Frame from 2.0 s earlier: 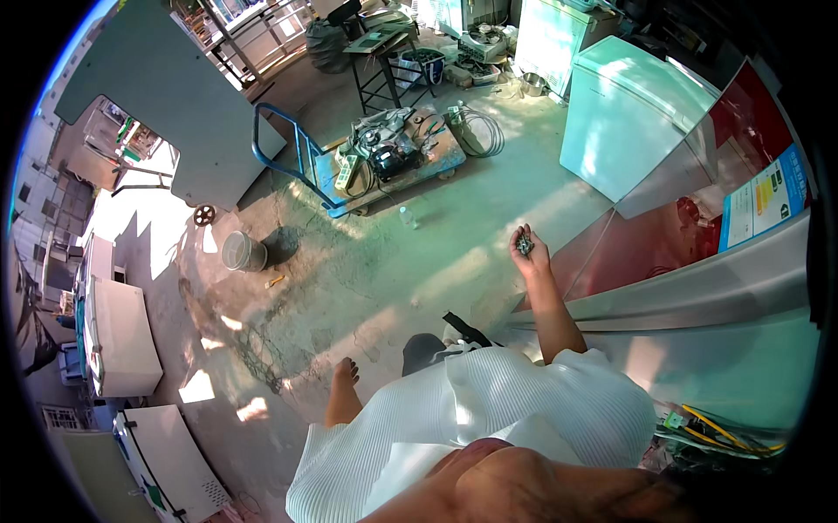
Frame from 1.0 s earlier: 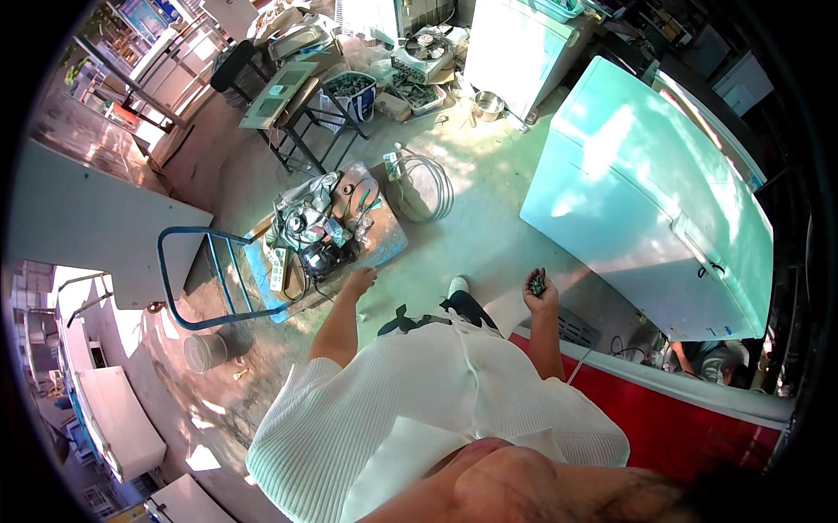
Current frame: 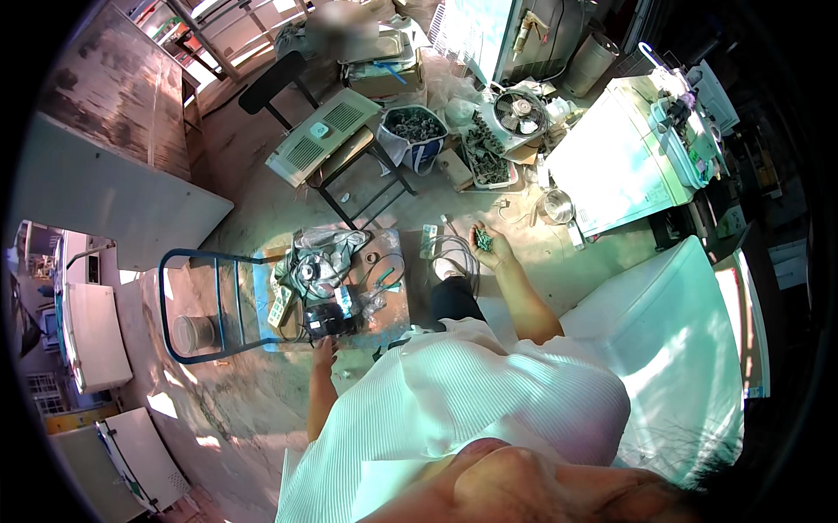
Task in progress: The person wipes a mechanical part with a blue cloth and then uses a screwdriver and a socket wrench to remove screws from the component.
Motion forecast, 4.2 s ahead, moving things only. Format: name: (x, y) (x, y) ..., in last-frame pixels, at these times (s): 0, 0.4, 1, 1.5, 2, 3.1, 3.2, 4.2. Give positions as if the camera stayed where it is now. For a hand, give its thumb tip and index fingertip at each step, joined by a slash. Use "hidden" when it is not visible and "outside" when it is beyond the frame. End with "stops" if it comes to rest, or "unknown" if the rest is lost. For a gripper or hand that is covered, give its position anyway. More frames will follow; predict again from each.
handful of small dark screws: (483, 239) (444, 153) hidden hidden hidden hidden hidden hidden
left hand: (328, 336)/(331, 335) (357, 378)/(361, 380) (378, 352)/(380, 356) (415, 409)/(421, 408) (417, 475)/(421, 470) (398, 513)/(400, 510) (394, 517)/(396, 514) outside
right hand: (485, 223)/(478, 219) (444, 137)/(436, 140) (477, 221)/(482, 231) (444, 210)/(449, 213) (402, 315)/(411, 308) outside outside outside

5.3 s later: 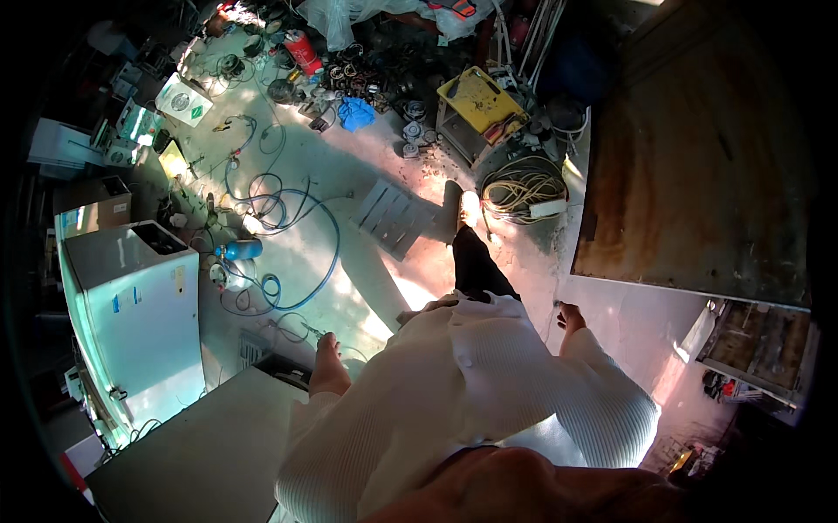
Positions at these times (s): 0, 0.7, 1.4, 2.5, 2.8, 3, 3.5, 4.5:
blue cloth: (355, 114) (355, 114) (355, 114) (355, 114) (355, 114) (355, 114) (363, 122) (333, 72)
left hand: (338, 329)/(341, 328) (367, 186)/(358, 187) (380, 92)/(380, 86) (414, 179)/(422, 175) (436, 151)/(442, 147) (407, 88)/(408, 83) (359, 122)/(358, 122) (315, 60)/(322, 55)
right hand: (563, 300)/(564, 305) (545, 118)/(545, 122) (493, 160)/(492, 162) (447, 174)/(453, 170) (457, 169)/(465, 167) (467, 185)/(474, 184) (464, 191)/(471, 190) (456, 171)/(464, 166)

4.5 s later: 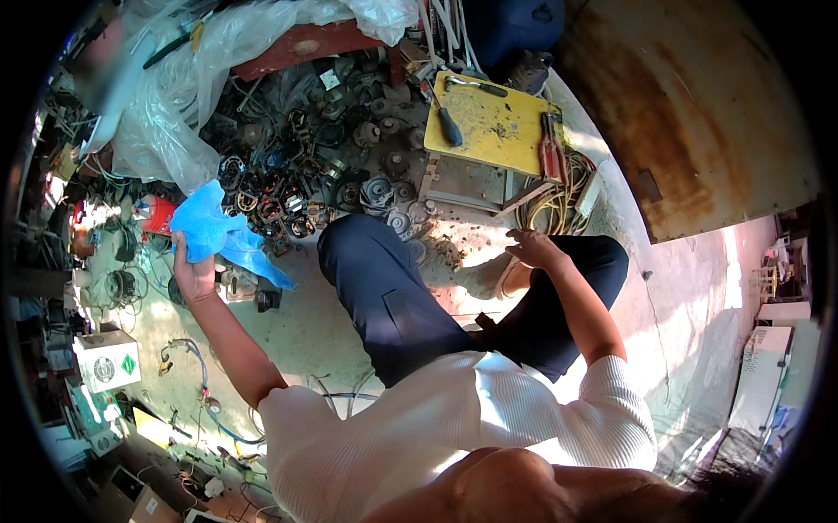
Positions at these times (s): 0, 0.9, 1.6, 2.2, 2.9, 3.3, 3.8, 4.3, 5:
blue cloth: (220, 233) (432, 137) (491, 232) (487, 247) (540, 133) (532, 130) (508, 90) (460, 86) (463, 117)
dark-handled screwdriver: (446, 122) hidden (442, 131) (419, 125) (387, 118) (397, 122) (409, 131) (408, 141) (402, 144)
ratchet socket wrench: (477, 86) (477, 86) (477, 86) (470, 91) (399, 123) (404, 134) (419, 141) (420, 150) (420, 148)
left hand: (178, 234)/(184, 216) (390, 132)/(397, 114) (451, 128)/(419, 123) (455, 96)/(455, 81) (405, 130)/(403, 137) (414, 130)/(410, 139) (427, 144)/(427, 143) (428, 149)/(429, 152) (423, 148)/(427, 151)
right hand: (508, 251)/(509, 235) (461, 206)/(451, 196) (496, 232)/(483, 208) (497, 255)/(480, 220) (557, 145)/(560, 107) (515, 102)/(544, 84) (493, 103)/(505, 77) (465, 107)/(453, 74) (484, 127)/(465, 95)

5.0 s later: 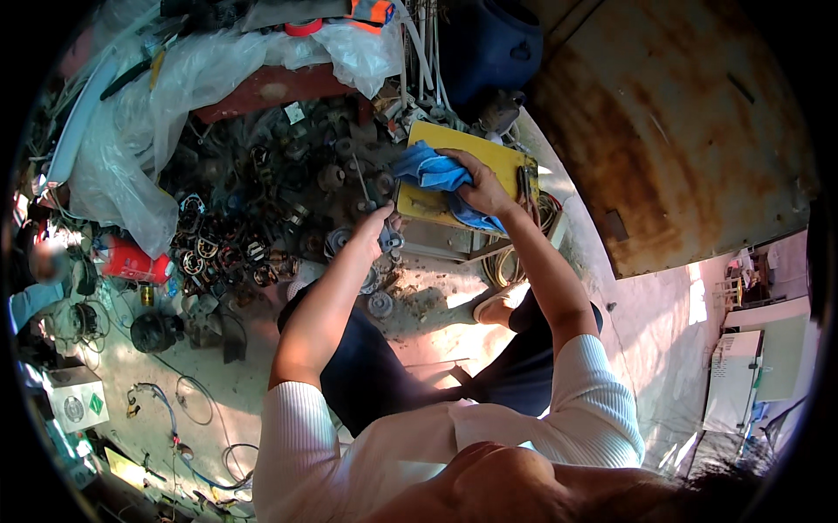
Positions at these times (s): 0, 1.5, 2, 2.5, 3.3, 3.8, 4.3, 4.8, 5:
blue cloth: (436, 174) (444, 138) (440, 212) (445, 290) (460, 305) (438, 305) (342, 230) (381, 255) (381, 255)
dark-handled screwdriver: (369, 200) (373, 196) (374, 204) (372, 199) (356, 204) (309, 206) (292, 192) (403, 207) (465, 218)
ratchet socket wrench: (388, 203) (389, 214) (382, 217) (376, 209) (364, 213) (315, 205) (302, 191) (396, 195) (466, 198)
left hand: (391, 202)/(394, 205) (394, 203)/(395, 207) (384, 199)/(389, 207) (383, 200)/(381, 204) (366, 192)/(364, 193) (301, 178)/(307, 175) (283, 175)/(295, 171) (376, 192)/(389, 198) (416, 206)/(433, 214)
right hand: (458, 186)/(441, 152) (462, 148)/(454, 122) (457, 222)/(435, 200) (447, 291)/(437, 276) (468, 302)/(467, 287) (448, 302)/(448, 287) (361, 249)/(363, 222) (387, 235)/(398, 208) (417, 239)/(436, 212)

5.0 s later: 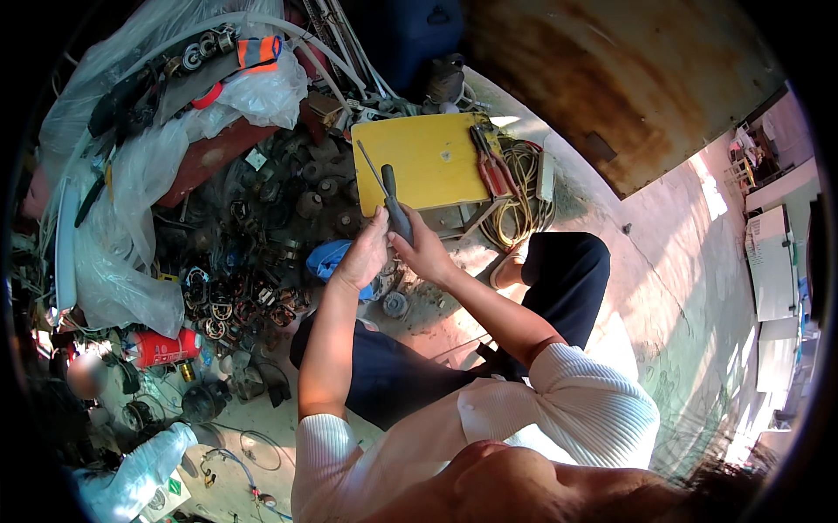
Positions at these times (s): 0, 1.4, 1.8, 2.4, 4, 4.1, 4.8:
dark-handled screwdriver: (393, 207) (458, 159) stops
ratchet socket wrench: (390, 187) (469, 158) stops
round metal motor with bracket: (394, 305) (394, 305) (394, 305) (394, 305) (424, 303) (420, 298) (381, 154)
left hand: (373, 206)/(399, 205) (268, 214)/(261, 211) (293, 198)/(287, 193) (281, 216)/(280, 209) (291, 201)/(291, 194) (290, 202)/(290, 194) (307, 196)/(307, 188)
right hand: (391, 235)/(401, 203) (427, 238)/(411, 228) (440, 303)/(440, 302) (428, 289)/(428, 287) (463, 297)/(471, 298) (468, 288)/(474, 291) (434, 169)/(426, 178)

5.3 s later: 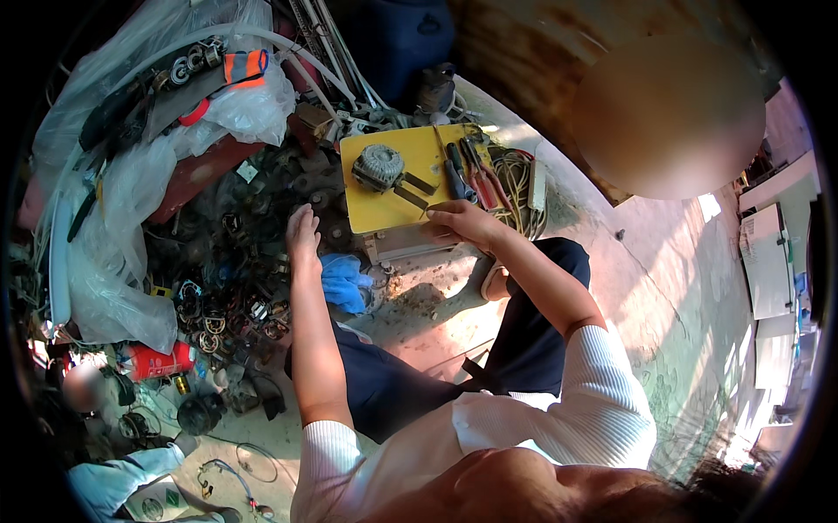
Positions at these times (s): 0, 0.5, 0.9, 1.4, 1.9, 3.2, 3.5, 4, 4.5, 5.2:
ratchet socket wrench: (461, 170) (461, 170) (461, 170) (461, 170) (461, 170) (466, 136) (435, 142) (433, 165) (444, 111) (402, 154)
left hand: (309, 210)/(306, 203) (310, 211)/(306, 206) (327, 187)/(340, 195) (332, 184)/(349, 192) (327, 201)/(347, 201) (316, 177)/(308, 173) (384, 207)/(369, 177) (370, 217)/(375, 180) (372, 194)/(346, 179) (378, 193)/(359, 181)
right hand: (430, 209)/(426, 213) (469, 130)/(470, 121) (479, 142)/(486, 156) (478, 142)/(472, 162) (463, 139)/(462, 152) (472, 114)/(478, 123) (444, 134)/(447, 133) (438, 173)/(443, 159) (452, 129)/(444, 117) (417, 168)/(406, 149)

